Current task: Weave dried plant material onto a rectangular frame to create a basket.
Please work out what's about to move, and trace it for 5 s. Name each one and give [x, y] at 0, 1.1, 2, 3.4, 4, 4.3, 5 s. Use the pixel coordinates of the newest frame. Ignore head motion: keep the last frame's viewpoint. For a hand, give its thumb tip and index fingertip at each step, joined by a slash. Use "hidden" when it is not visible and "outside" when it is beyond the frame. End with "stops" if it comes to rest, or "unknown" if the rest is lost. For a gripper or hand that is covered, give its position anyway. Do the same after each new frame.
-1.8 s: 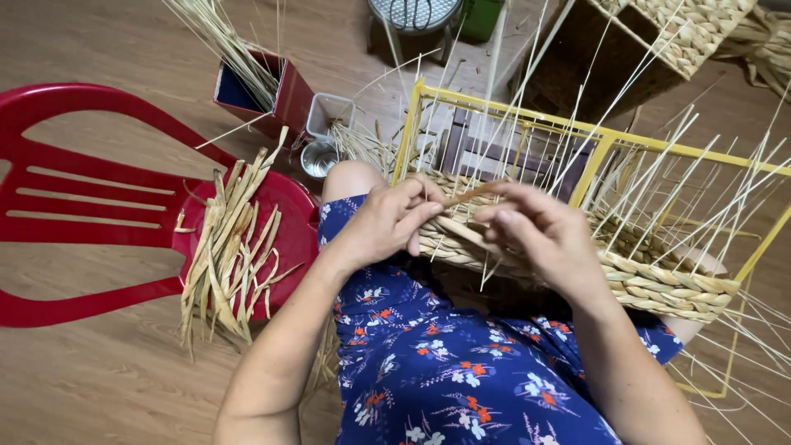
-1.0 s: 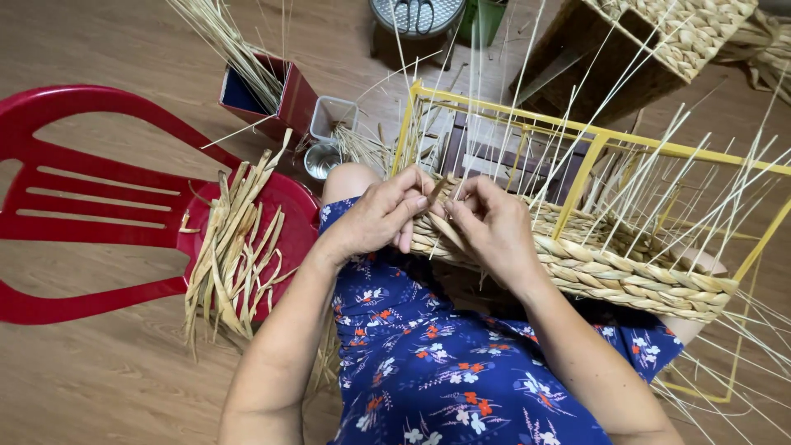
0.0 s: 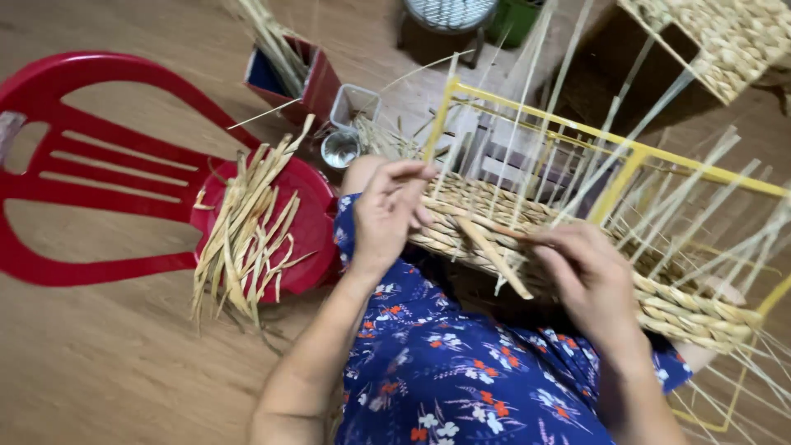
yellow-framed partly woven basket: [599, 229] [579, 215] [581, 222] [581, 222] [581, 222] [607, 220] [602, 224]
long dried plant strand: hidden [257, 199] [433, 270] [451, 269] [597, 326] [709, 364] [618, 275]
left hand: [422, 190]/[423, 173] [278, 181]/[271, 171] [443, 269]/[452, 231] [444, 245]/[441, 238] [512, 318]/[529, 288] [452, 210]/[456, 198] [456, 222]/[459, 212]
right hand: [542, 251]/[539, 236] [569, 276]/[562, 265] [501, 277]/[499, 235] [484, 240]/[477, 198] outside outside [492, 217]/[494, 201]

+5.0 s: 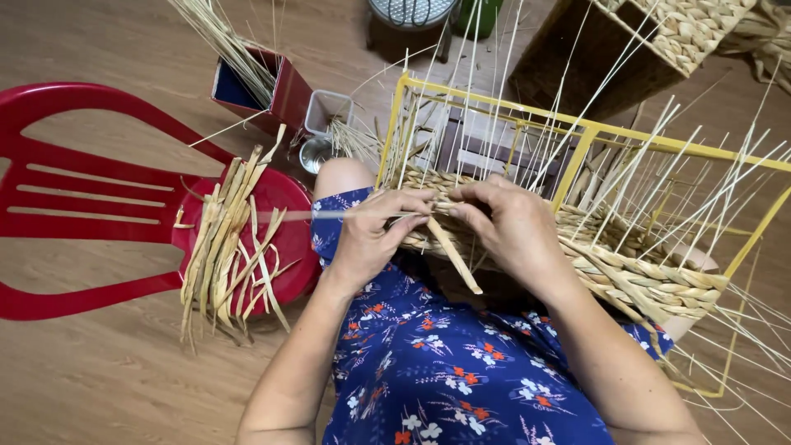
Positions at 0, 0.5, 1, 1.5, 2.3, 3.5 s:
long dried plant strand: [581, 253] [581, 265] [501, 249] [500, 295] [510, 294] [510, 294]
left hand: [421, 217]/[422, 206] [434, 210]/[425, 203] [457, 218]/[454, 215] [457, 206]/[454, 199] [296, 195]/[299, 185] [199, 173]/[199, 170]
right hand: [455, 208]/[457, 192] [437, 218]/[449, 203] [503, 213]/[485, 178] [487, 223]/[491, 193] [563, 243]/[559, 223] [605, 291]/[602, 264]

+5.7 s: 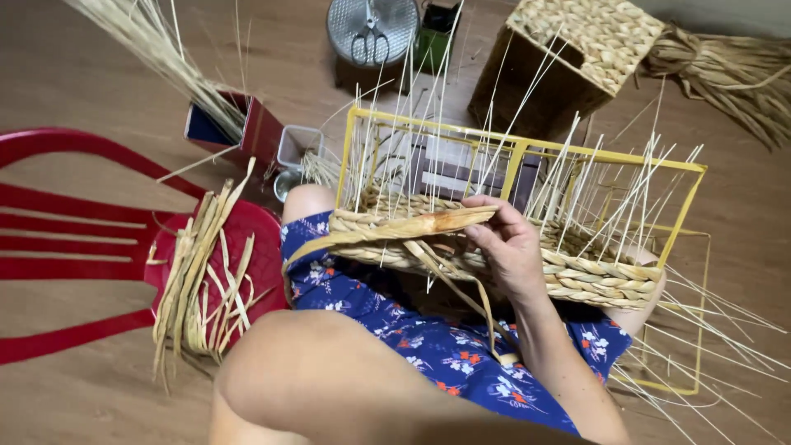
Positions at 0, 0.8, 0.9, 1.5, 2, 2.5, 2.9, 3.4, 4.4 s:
wide dried strand with rust-brown end: [371, 231] [414, 256] [427, 273] [444, 273] [481, 282] [528, 288] [559, 277] [568, 268] [616, 290]
metal scissors: hidden hidden hidden hidden hidden [641, 312] [626, 312] [619, 314] [682, 353]
right hand: [469, 231]/[469, 203] [560, 241]/[553, 218] [556, 249]/[550, 217] [550, 236]/[539, 211] [583, 251]/[577, 238] [689, 330]/[689, 324] [600, 328]/[610, 328] [609, 332]/[621, 328] [651, 384]/[660, 330]

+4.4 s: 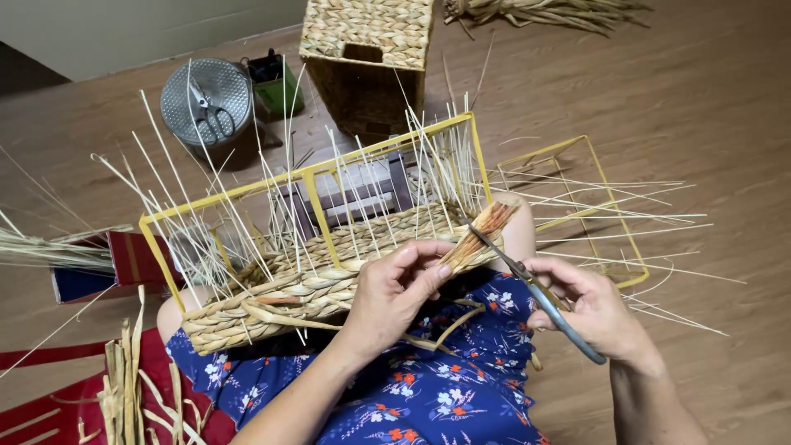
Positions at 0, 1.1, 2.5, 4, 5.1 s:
yellow-framed partly woven basket: [334, 237] [334, 237] [353, 232] [356, 228] [362, 224]
long dried plant strand: [315, 325] [315, 325] [315, 325] [273, 313] [313, 152]
wide dried strand with rust-brown end: [439, 269] [427, 262] hidden [365, 287] [347, 243]
metal scissors: [531, 287] [548, 238] hidden hidden hidden
left hand: [444, 271]/[449, 251] [428, 263]/[424, 240] [251, 295]/[240, 288] [247, 289]/[242, 279] [261, 301]/[256, 285]
right hand: [528, 325]/[521, 268] [548, 249]/[558, 243] [434, 301]/[434, 283] [287, 322]/[284, 299] [295, 263]/[289, 257]

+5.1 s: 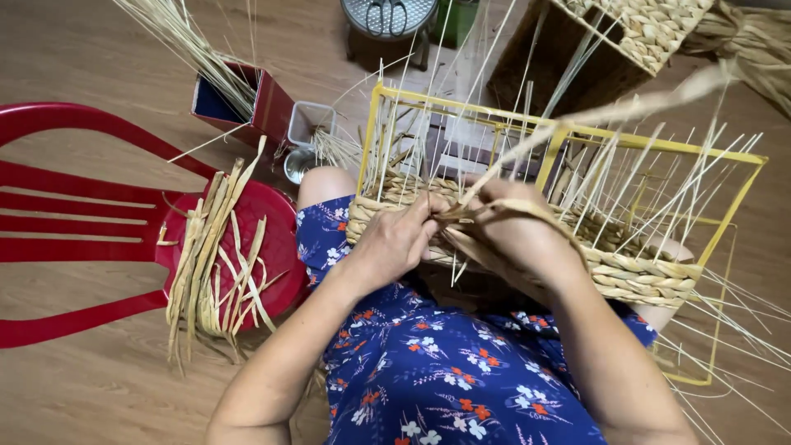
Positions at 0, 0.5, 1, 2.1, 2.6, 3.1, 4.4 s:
long dried plant strand: [593, 114] [598, 206] [643, 240] [642, 275] [646, 286] [522, 309] hidden
wide dried strand with rust-brown end: [538, 216] [480, 266] [516, 315] [607, 204] [606, 204] [660, 262] [615, 213]
left hand: [434, 223]/[440, 206] [458, 212]/[458, 208] [475, 219]/[482, 210] [468, 225]/[461, 213] [461, 222]/[463, 214] [492, 229]/[496, 217] [497, 220]/[486, 217]
right hand: [472, 205]/[464, 195] [527, 256]/[518, 254] [496, 249]/[502, 219] [513, 241]/[511, 227] [521, 202]/[520, 200] [523, 238]/[537, 206] [537, 250]/[540, 232]

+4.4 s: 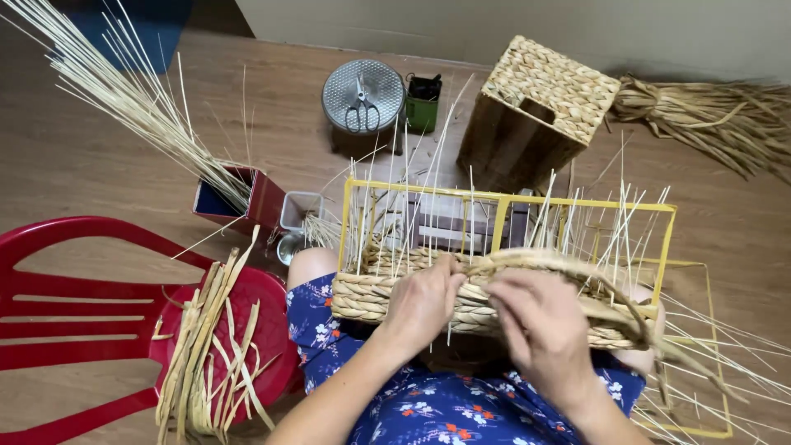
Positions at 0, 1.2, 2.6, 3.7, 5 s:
wide dried strand with rust-brown end: [556, 262] [532, 342] [575, 230] [455, 200] [647, 356]
left hand: [464, 277]/[455, 275] [468, 280]/[466, 278] [488, 289]/[478, 283] [414, 240]/[415, 222] [326, 260]/[330, 248]
right hand: [493, 301]/[493, 285] [546, 283]/[537, 252] [499, 270]/[514, 251] [533, 273]/[529, 274] [698, 363]/[702, 352]

